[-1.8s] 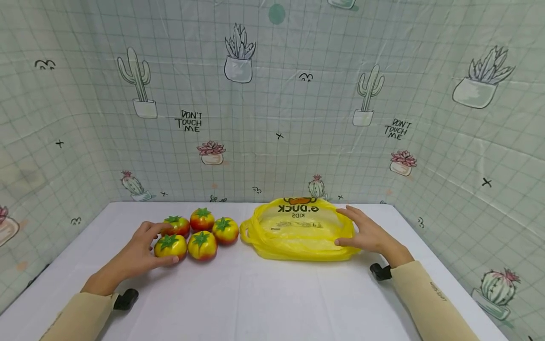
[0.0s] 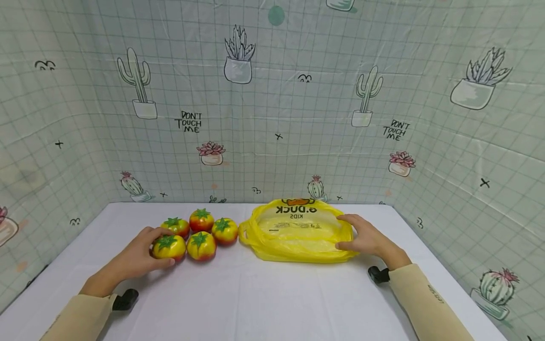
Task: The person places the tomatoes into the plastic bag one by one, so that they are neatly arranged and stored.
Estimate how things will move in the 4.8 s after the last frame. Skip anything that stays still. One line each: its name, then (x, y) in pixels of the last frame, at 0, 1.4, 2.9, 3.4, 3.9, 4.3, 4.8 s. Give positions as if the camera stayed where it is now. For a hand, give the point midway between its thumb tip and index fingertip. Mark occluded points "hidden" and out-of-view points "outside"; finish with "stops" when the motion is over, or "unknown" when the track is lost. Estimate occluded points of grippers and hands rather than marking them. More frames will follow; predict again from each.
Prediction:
yellow-red tomato: (169, 248) (201, 242) (284, 222) (299, 216) (313, 219) (318, 223) (322, 225)
left hand: (180, 247) (210, 241) (291, 221) (304, 217) (318, 218) (323, 223) (327, 225)

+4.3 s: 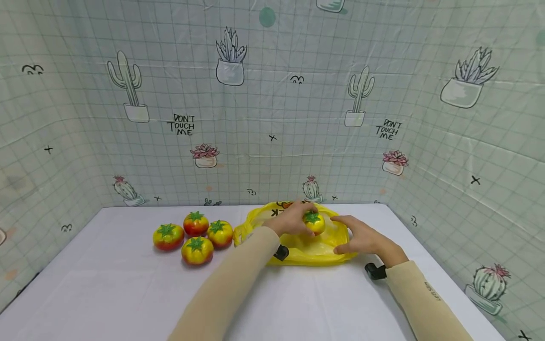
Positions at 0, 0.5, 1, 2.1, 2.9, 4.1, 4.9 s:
left hand: (318, 223) (322, 225) (326, 225) (316, 221) (287, 236) (231, 226) (207, 227)

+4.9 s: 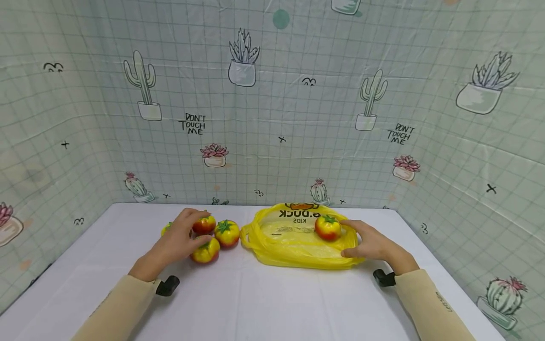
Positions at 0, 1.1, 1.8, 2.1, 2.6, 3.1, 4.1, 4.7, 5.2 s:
yellow-red tomato with greenish top: (168, 230) (168, 230) (168, 230) (175, 235) (176, 236) (177, 235) (180, 226) (193, 225) (200, 226)
left hand: (215, 226) (183, 225) (180, 230) (180, 231) (182, 232) (183, 231) (186, 223) (197, 222) (205, 222)

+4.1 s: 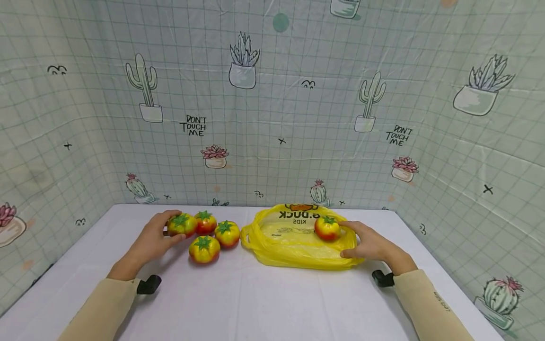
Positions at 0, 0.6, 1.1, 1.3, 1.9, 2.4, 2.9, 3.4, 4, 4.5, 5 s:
yellow-red tomato with greenish top: (181, 225) (194, 225) (201, 225) (203, 225) (211, 228) (223, 228) (247, 229) (262, 227) (279, 221) (290, 215) (297, 218)
left hand: (187, 223) (198, 222) (205, 223) (208, 223) (216, 226) (228, 226) (251, 226) (266, 224) (282, 218) (294, 214) (301, 216)

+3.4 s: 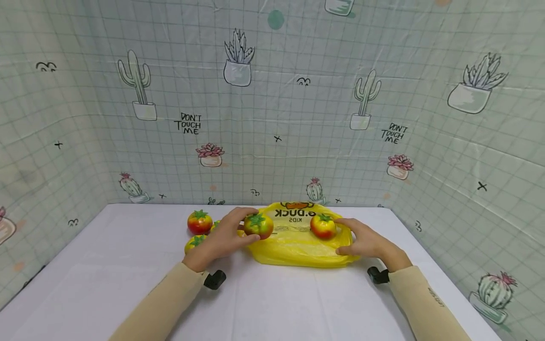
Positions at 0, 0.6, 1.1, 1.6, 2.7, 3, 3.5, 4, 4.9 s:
yellow-red tomato with greenish top: (258, 225) (275, 219) (286, 214) (293, 216) (298, 223) stops
left hand: (262, 223) (278, 216) (290, 212) (297, 214) (301, 220) (301, 220) (300, 220) (300, 220) (293, 224)

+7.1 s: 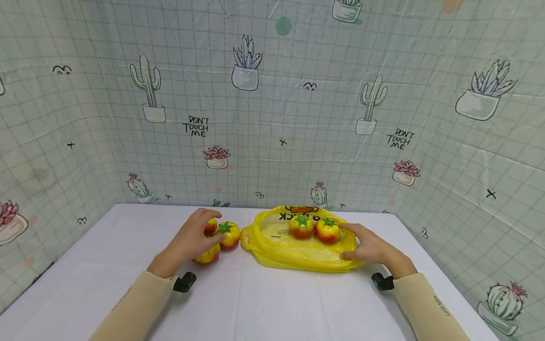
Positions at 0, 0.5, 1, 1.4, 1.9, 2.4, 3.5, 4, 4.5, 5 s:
yellow-red tomato: (207, 254) (207, 254) (207, 254) (205, 250) (206, 251) (206, 251) (207, 246) (208, 244) (214, 240) (223, 243)
left hand: (227, 226) (216, 223) (215, 237) (214, 247) (213, 249) (213, 249) (215, 244) (219, 241) (223, 239) (232, 243)

